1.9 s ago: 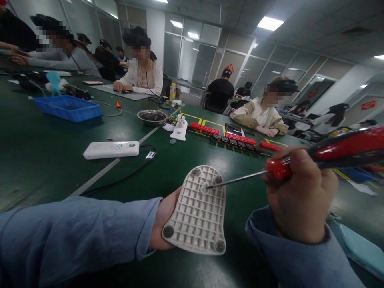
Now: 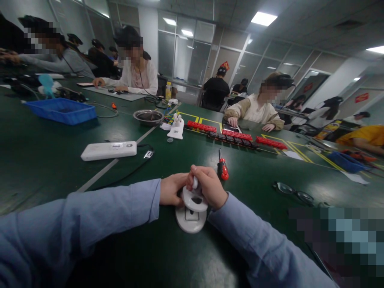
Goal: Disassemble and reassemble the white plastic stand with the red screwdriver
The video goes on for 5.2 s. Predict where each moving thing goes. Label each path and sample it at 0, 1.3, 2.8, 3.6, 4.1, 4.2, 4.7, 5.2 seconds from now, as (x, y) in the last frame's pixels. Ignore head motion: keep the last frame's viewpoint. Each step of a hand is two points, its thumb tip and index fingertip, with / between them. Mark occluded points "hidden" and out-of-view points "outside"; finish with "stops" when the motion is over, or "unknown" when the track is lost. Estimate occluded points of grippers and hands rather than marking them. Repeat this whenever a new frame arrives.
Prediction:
white plastic clip stand base: (192, 210) (197, 166) (177, 203) (177, 203) (177, 203) (177, 203) (179, 204) (191, 202)
small white forked hinge bracket: (194, 183) (223, 190) (223, 190) (223, 190) (223, 190) (223, 190) (223, 186) (199, 174)
left hand: (188, 203)/(198, 187) (197, 154)/(193, 135) (177, 161)/(179, 165) (177, 152)/(187, 147) (174, 154)/(177, 156) (176, 162)/(175, 162) (174, 205)/(183, 180) (189, 197)/(193, 179)
right hand: (191, 164)/(190, 185) (207, 148)/(204, 152) (200, 167)/(197, 162) (197, 150)/(195, 151) (229, 153)/(230, 156) (225, 161)/(230, 163) (215, 190)/(216, 183) (201, 173)/(191, 168)

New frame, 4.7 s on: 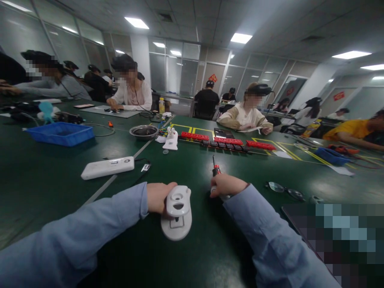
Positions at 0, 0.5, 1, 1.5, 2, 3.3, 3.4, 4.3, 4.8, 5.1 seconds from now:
white plastic clip stand base: (177, 212) (188, 209) (187, 211) (189, 214) (189, 214) (189, 188) (188, 189) (187, 190) (189, 194) (190, 201)
small white forked hinge bracket: (215, 190) (191, 181) (187, 192) (191, 187) hidden (190, 167) (189, 167) (187, 164) (189, 170) hidden
left hand: (173, 214)/(180, 189) (187, 205)/(189, 187) (186, 206)/(185, 192) (169, 167)/(181, 166) (174, 146)/(200, 152) (189, 187)/(180, 188) (188, 186)/(179, 189) (184, 182)/(175, 185) (186, 187)/(176, 190) unknown
right hand: (211, 195)/(211, 189) (195, 180)/(185, 176) (184, 181)/(181, 188) (204, 165)/(204, 171) (183, 177)/(184, 170) (193, 186)/(196, 186) (193, 186)/(196, 187) (193, 181)/(196, 168) (194, 188)/(195, 185) unknown

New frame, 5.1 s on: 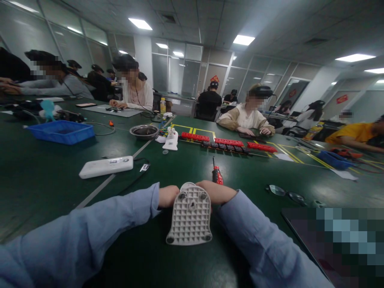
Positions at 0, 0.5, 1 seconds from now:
red and black screwdriver: (217, 174) (218, 176) (228, 159)
white plastic clip stand base: (189, 203) (192, 215) (192, 215)

